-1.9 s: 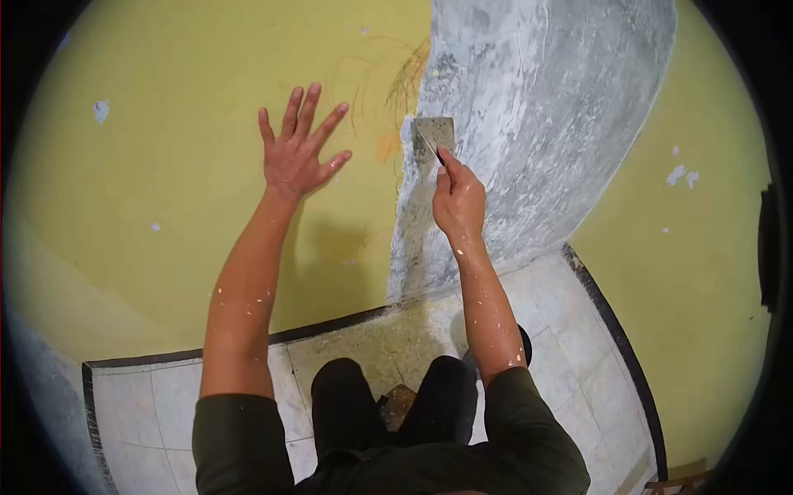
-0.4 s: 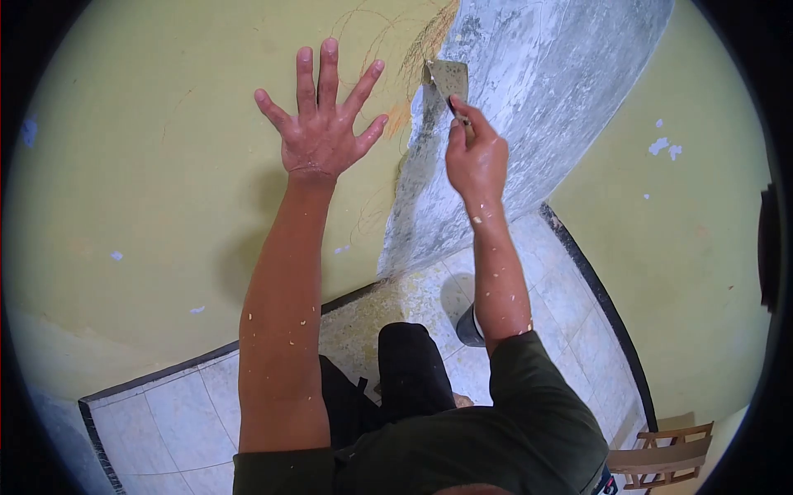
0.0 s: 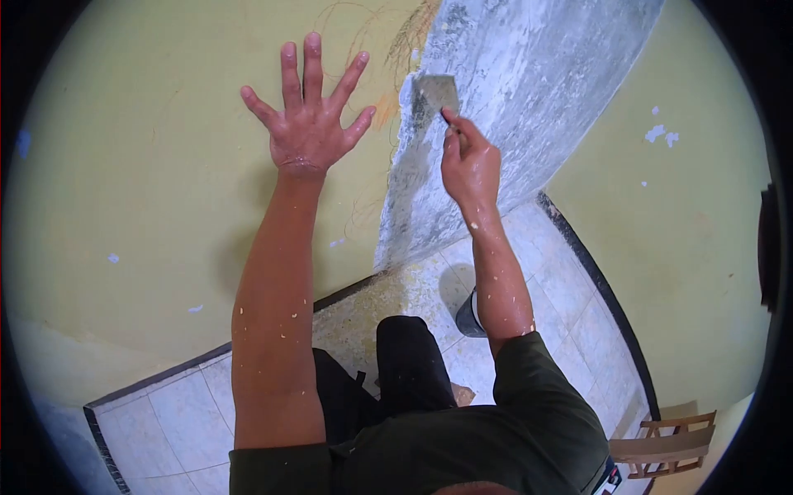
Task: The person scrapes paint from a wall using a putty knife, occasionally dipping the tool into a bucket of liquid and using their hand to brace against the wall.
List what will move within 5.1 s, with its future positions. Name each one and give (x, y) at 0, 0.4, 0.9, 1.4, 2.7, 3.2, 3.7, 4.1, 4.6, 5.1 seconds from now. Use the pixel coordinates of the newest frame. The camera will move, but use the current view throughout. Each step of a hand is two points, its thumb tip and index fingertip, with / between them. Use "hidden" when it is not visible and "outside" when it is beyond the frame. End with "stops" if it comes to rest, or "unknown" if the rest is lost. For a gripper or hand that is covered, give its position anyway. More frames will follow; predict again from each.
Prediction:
metal putty knife: (441, 98) (438, 103) (437, 95) (434, 97) (443, 76) (453, 58) (451, 61) (450, 63) (445, 62) (441, 43)
right hand: (454, 135)/(448, 116) (448, 134)/(444, 118) (448, 134)/(443, 115) (443, 133)/(439, 113) (452, 109)/(450, 89) (463, 96)/(459, 76) (467, 96)/(461, 78) (456, 104)/(452, 83) (454, 103)/(451, 82) (454, 83)/(451, 65)

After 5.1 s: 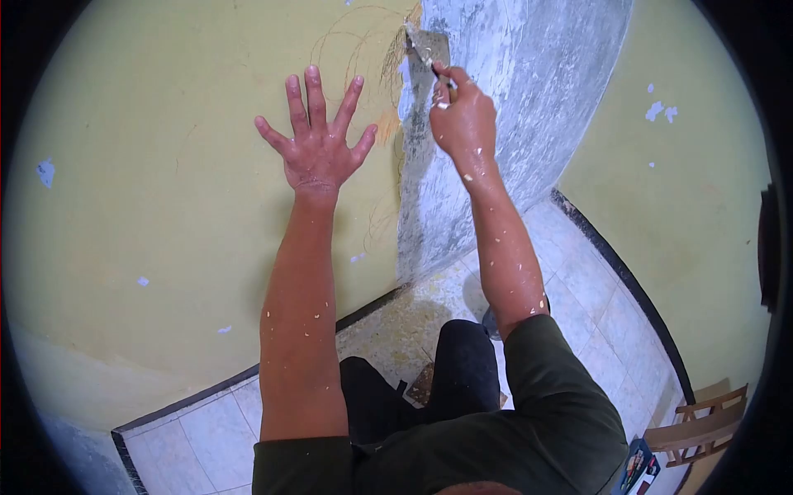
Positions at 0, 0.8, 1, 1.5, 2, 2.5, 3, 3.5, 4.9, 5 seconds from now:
metal putty knife: (426, 57) (441, 17) (443, 63) (444, 20) (441, 56) outside (442, 2) outside (480, 284) (490, 325)
right hand: (444, 92)/(439, 76) (453, 63)/(448, 39) (456, 102)/(451, 81) (463, 55)/(454, 38) (458, 93)/(451, 67) (452, 28)/(443, 8) (469, 39)/(458, 18) (452, 34)/(442, 13) (482, 302)/(478, 291) (494, 333)/(493, 327)

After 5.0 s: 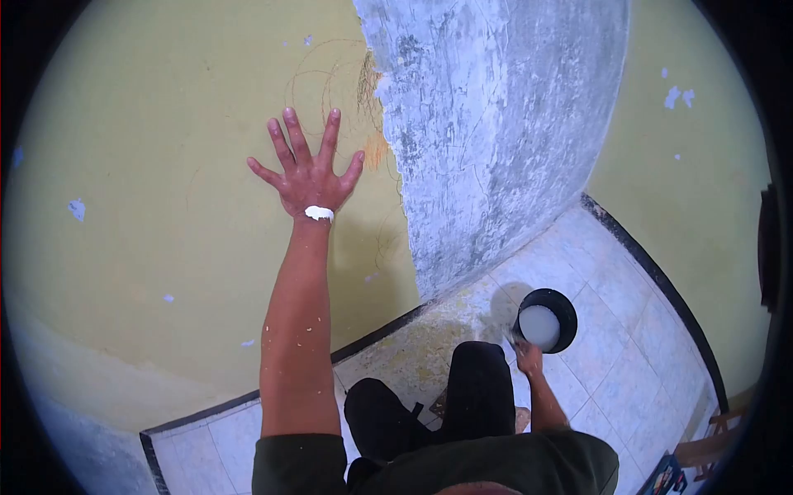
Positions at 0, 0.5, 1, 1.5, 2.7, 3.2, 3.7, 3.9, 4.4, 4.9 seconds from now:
metal putty knife: (513, 340) (541, 312) hidden hidden (544, 339) (418, 286) (458, 277) (538, 309) (550, 307) (563, 304)
left hand: (359, 152)/(335, 111) (391, 335)/(399, 331) (341, 376)/(336, 370) (382, 327)/(375, 315) (349, 377)/(350, 384) (421, 320)/(414, 314) (414, 322)/(409, 313) (386, 267)/(378, 243) (353, 136)/(306, 94) (351, 135)/(302, 96)
right hand: (517, 349)/(516, 343) (543, 327)/(541, 318) (517, 313)/(517, 311) (523, 318)/(524, 314) (548, 347)/(557, 335) (429, 312)/(432, 283) (467, 304)/(472, 281) (536, 323)/(542, 315) (526, 341)/(528, 340) (561, 311)/(562, 305)

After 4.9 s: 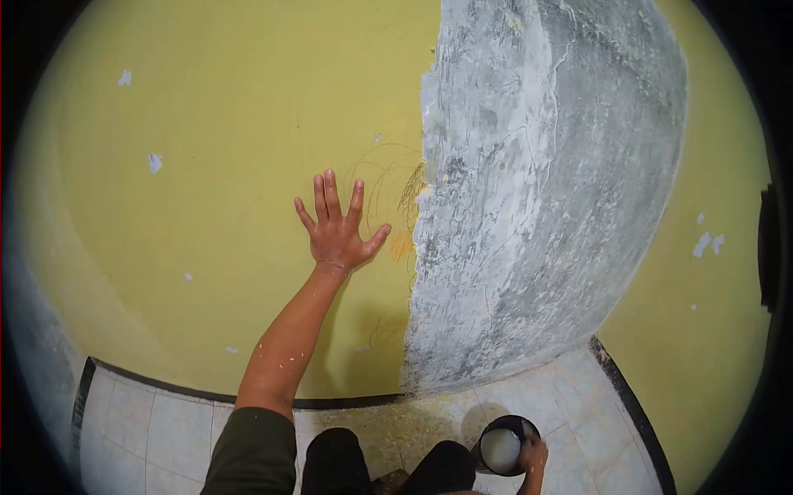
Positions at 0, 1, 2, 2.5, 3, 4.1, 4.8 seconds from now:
metal putty knife: (529, 432) (444, 86) (443, 68) (448, 87) (452, 65) (437, 72) (441, 76)
right hand: (524, 438)/(528, 433) (458, 115)/(451, 91) (463, 103)/(458, 84) (462, 107)/(456, 88) (469, 98)/(462, 76) (444, 104)/(447, 80) (451, 88)/(453, 72)

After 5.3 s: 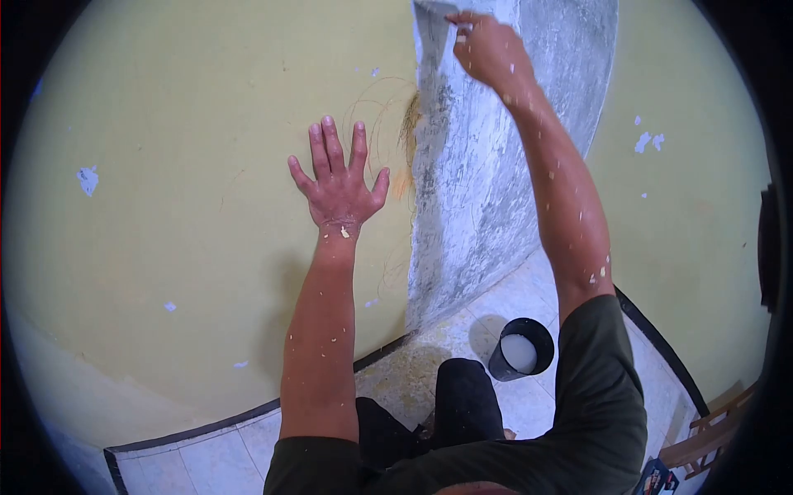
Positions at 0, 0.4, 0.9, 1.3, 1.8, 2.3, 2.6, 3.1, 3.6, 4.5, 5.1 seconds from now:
metal putty knife: (439, 11) (441, 6) (511, 252) (515, 340) (508, 241) outside outside outside outside outside outside
right hand: (464, 37)/(452, 16) (463, 27)/(453, 9) (471, 13)/(466, 4) (514, 341)/(512, 343) (515, 275)/(512, 254) (467, 15)/outside (466, 8)/outside (467, 10)/outside outside outside outside

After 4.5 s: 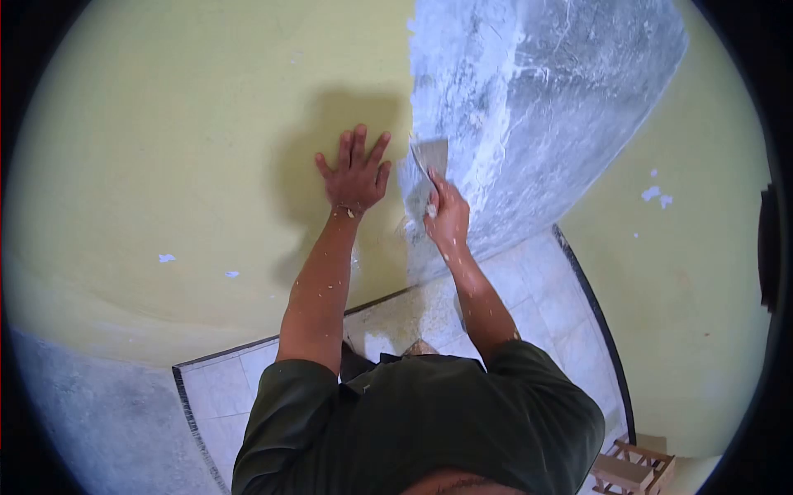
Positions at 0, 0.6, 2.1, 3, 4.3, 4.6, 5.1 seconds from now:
metal putty knife: (432, 161) (430, 137) (428, 115) (419, 156) (421, 175) (420, 177) (424, 135)
right hand: (435, 195)/(432, 171) (435, 177)/(431, 152) (433, 158)/(430, 129) (423, 195)/(419, 169) (424, 205)/(421, 184) (425, 205)/(421, 183) (427, 183)/(424, 154)

